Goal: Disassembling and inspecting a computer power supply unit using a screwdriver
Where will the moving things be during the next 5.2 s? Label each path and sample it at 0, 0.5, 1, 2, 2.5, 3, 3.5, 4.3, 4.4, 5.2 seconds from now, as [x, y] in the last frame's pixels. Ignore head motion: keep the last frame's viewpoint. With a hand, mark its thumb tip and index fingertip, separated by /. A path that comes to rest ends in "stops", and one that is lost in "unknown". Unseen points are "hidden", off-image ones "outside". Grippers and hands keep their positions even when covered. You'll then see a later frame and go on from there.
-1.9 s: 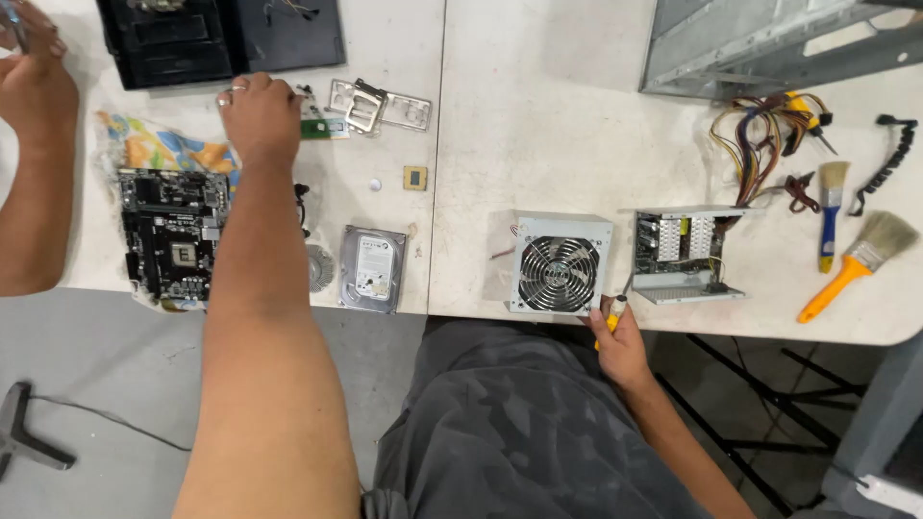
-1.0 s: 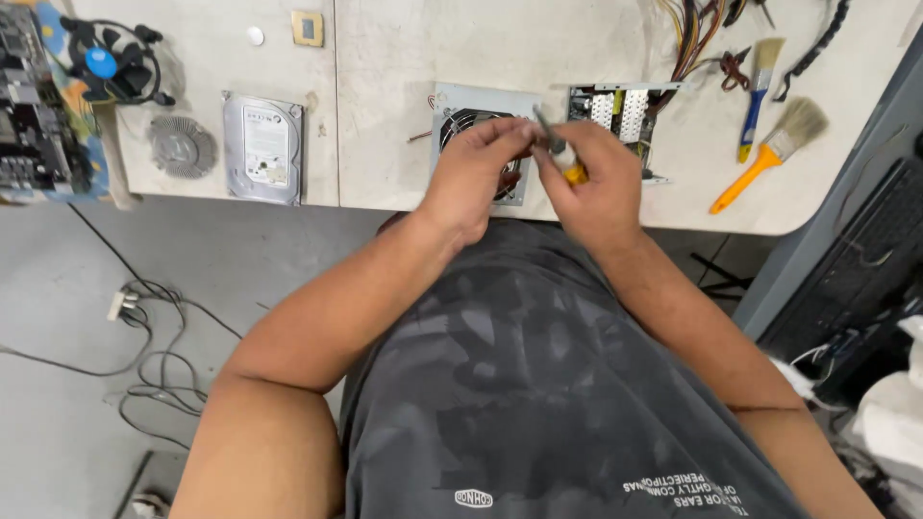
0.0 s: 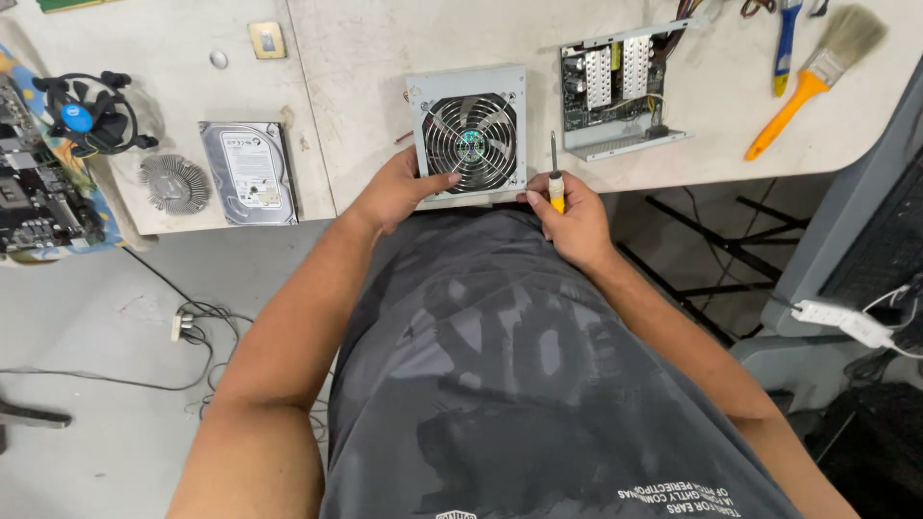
screwdriver with yellow and white handle: [555, 187] [549, 196] [547, 203] [543, 196] [527, 192] [521, 195] [520, 195] [565, 223] [566, 220] [541, 214]
left hand: [464, 180]/[455, 154] [465, 184]/[466, 160] stops
right hand: [530, 195]/[531, 185] [525, 200]/[524, 193] [523, 206]/[523, 197] [524, 204]/[533, 191] [518, 201]/[526, 194] [521, 206]/[521, 191] [521, 205]/[522, 193] [575, 241]/[573, 220] [576, 234]/[573, 215] [557, 226]/[556, 218]

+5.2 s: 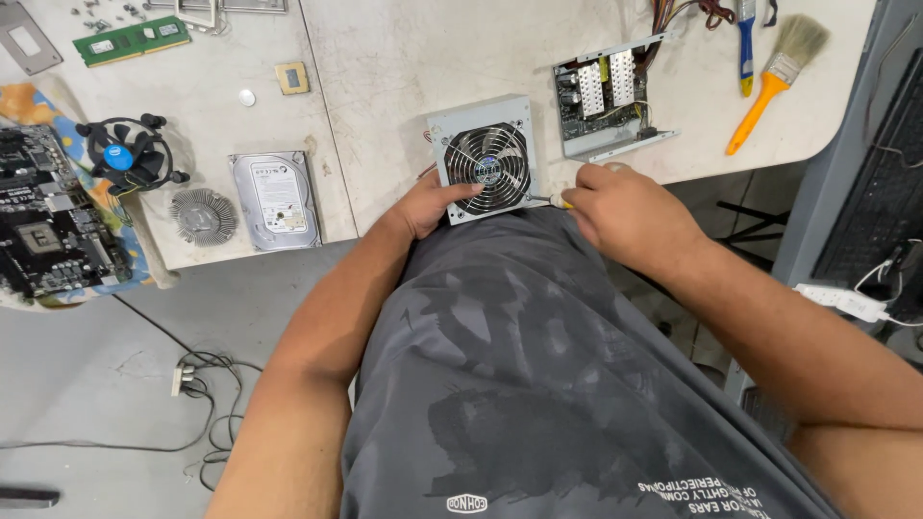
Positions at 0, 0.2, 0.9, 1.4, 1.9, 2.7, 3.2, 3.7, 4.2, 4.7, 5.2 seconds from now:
grey power supply cover with fan: [482, 159] [482, 160] [484, 160] [483, 158] [453, 132] [453, 125] [446, 135] [432, 175] [425, 180] [438, 182] [457, 186]
screwdriver with yellow and white handle: [561, 202] [542, 200] [537, 201] [545, 204] [576, 191] [583, 188] [603, 168] [609, 189] [608, 197] [597, 219] [603, 225]
left hand: [484, 188]/[482, 171] [485, 188]/[482, 172] [484, 189]/[481, 172] [483, 189]/[481, 172] [481, 190]/[465, 157] [504, 190]/[485, 158] [519, 187]/[480, 157] [489, 228]/[474, 188] [468, 239]/[470, 206] [477, 248]/[468, 229] [512, 220]/[495, 220]
right hand: [577, 210]/[575, 205] [574, 202]/[569, 195] [559, 220]/[565, 203] [574, 218]/[574, 218] [593, 216]/[599, 197] [590, 203]/[580, 200] [609, 187]/[621, 172] [612, 212]/[622, 186] [607, 207]/[603, 196] [601, 200]/[599, 229] [597, 201]/[609, 239]

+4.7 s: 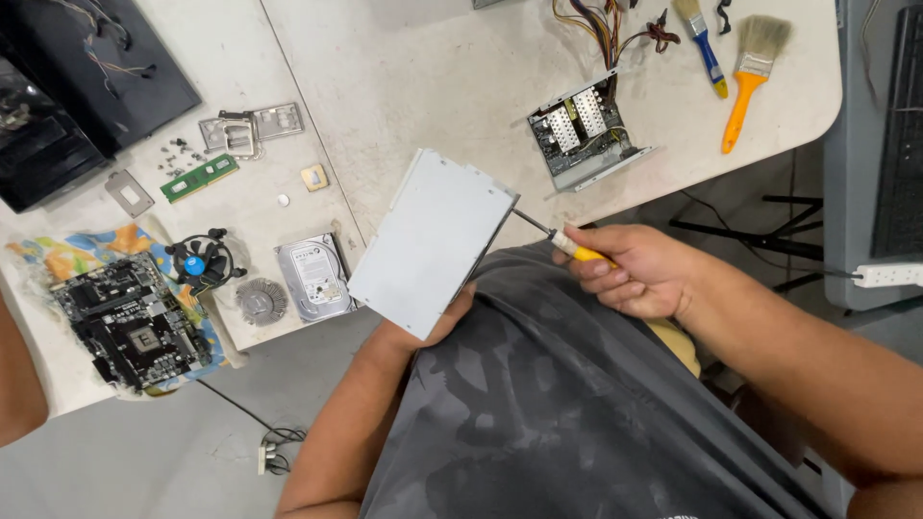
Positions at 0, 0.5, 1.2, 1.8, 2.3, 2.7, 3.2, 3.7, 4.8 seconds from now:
grey power supply cover with fan: [433, 242] [445, 243] [417, 241] [356, 370] [388, 397] [382, 390] [357, 320] [423, 208] [465, 217]
screwdriver with yellow and white handle: [568, 247] [573, 251] [520, 176] [318, 185] [181, 158] [157, 159] [331, 158] [525, 145] [538, 213]
left hand: [476, 292]/[467, 277] [495, 262]/[486, 265] [408, 263]/[398, 232] [349, 394]/[343, 364] [386, 426]/[387, 403] [379, 418]/[371, 395] [358, 339]/[345, 325] [427, 239]/[411, 208] [486, 255]/[481, 223]
right hand: [568, 230]/[572, 256] [563, 232]/[580, 263] [508, 190]/[513, 200] [326, 194]/[323, 180] [190, 164]/[182, 157] [172, 164]/[173, 158] [323, 202]/[323, 187] [480, 161]/[480, 142] [525, 191]/[521, 170]

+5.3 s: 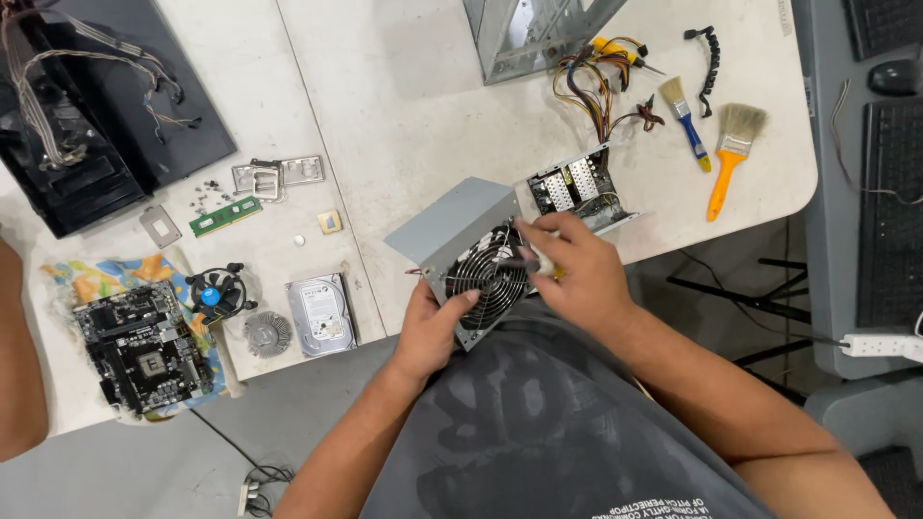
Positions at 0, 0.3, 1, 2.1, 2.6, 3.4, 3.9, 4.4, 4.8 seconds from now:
grey power supply cover with fan: [464, 259] [452, 253] [447, 242] [451, 247] [455, 252] [440, 258] [272, 380] [331, 485] [327, 467]
screwdriver with yellow and white handle: [542, 265] [581, 250] [559, 253] [554, 265] [567, 285] [527, 262] [361, 221] [232, 189] [214, 178]
left hand: [474, 289]/[468, 266] [456, 289]/[449, 262] [462, 297]/[456, 272] [461, 320]/[462, 302] [455, 323]/[453, 293] [440, 326]/[430, 297] [319, 395]/[296, 379] [359, 492]/[346, 495] [357, 470]/[338, 465]
right hand: [522, 256]/[516, 227] [576, 261]/[571, 218] [570, 270]/[557, 231] [556, 271]/[563, 283] [559, 264]/[563, 319] [521, 258]/[535, 270] [348, 235]/[362, 231] [236, 200]/[231, 191] [207, 187]/[210, 181]

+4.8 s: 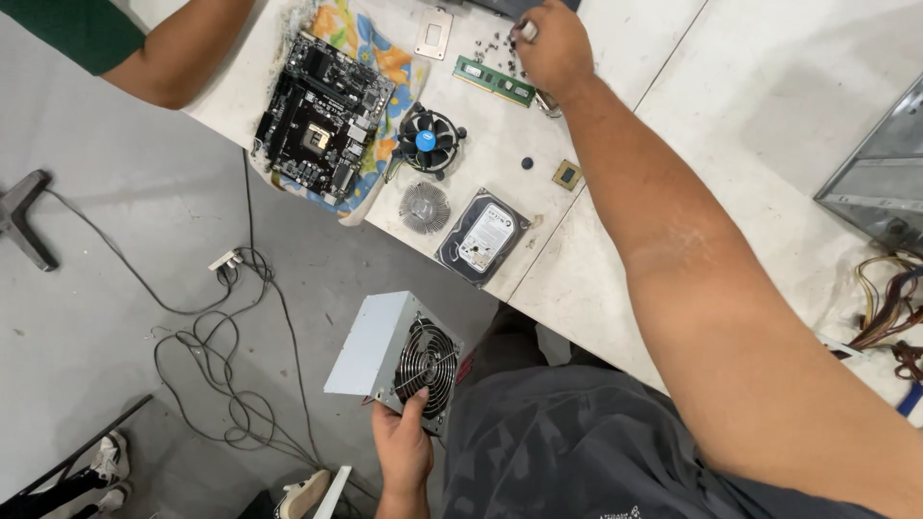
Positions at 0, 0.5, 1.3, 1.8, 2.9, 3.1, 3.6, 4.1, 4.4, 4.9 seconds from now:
grey power supply cover with fan: [397, 360] [392, 365] [401, 353] [450, 255] [895, 345] [913, 342] [905, 360] [857, 329] [846, 330] [831, 308]
screwdriver with yellow and white handle: [528, 30] [544, 13] [510, 11] [618, 149] outside [909, 501] [851, 491] [787, 461] [814, 462] [818, 481]
left hand: [422, 388]/[404, 366] [413, 390]/[392, 371] [419, 373]/[399, 366] [447, 284]/[431, 251] [835, 382]/[867, 337] [866, 396]/[896, 350] [886, 414]/[911, 375] [855, 403]/[863, 366] [827, 371]/[825, 331] [799, 366]/[811, 318]
right hand: [515, 33]/[521, 29] [533, 23]/[527, 19] [515, 26]/[507, 17] [577, 144]/[583, 141] [837, 454]/[850, 450] [832, 443]/[845, 434] [803, 445]/[817, 440] [768, 412]/[786, 410] [765, 426]/[797, 410] [799, 487]/[806, 445]

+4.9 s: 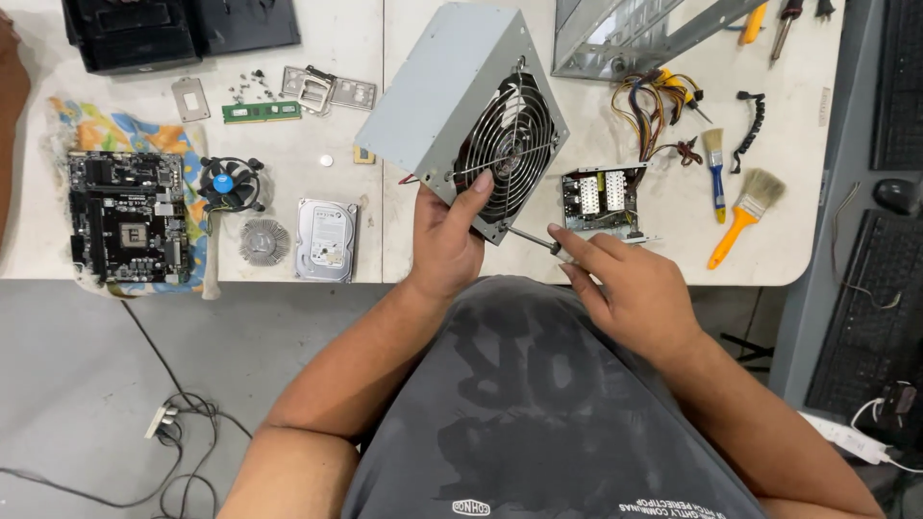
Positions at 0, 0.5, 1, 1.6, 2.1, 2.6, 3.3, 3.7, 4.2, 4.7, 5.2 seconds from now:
grey power supply cover with fan: [469, 123] [465, 127] [450, 109] [488, 144] [484, 140] [523, 147] [576, 216] [621, 207] [752, 176] [723, 150] [703, 200]
screwdriver with yellow and white handle: [562, 252] [575, 248] [541, 257] [531, 286] [524, 267] [530, 257] [701, 238] [700, 254] [700, 254] [700, 254] hidden
left hand: [484, 175]/[469, 138] [486, 175]/[471, 141] [493, 195]/[482, 164] [494, 228]/[484, 190] [501, 224]/[492, 191] [528, 221]/[524, 191] [541, 187]/[571, 195] [631, 218]/[618, 218] [629, 262]/[624, 258] [682, 223]/[660, 195] [680, 262]/[664, 244]
right hand: [567, 268]/[555, 235] [585, 267]/[559, 228] [548, 265]/[536, 249] [521, 269]/[528, 281] [527, 262]/[529, 280] [537, 257]/[529, 262] [696, 241]/[710, 229] [685, 224]/[662, 197] [800, 175]/[734, 175] [780, 157]/[717, 165] [741, 234]/[734, 191]

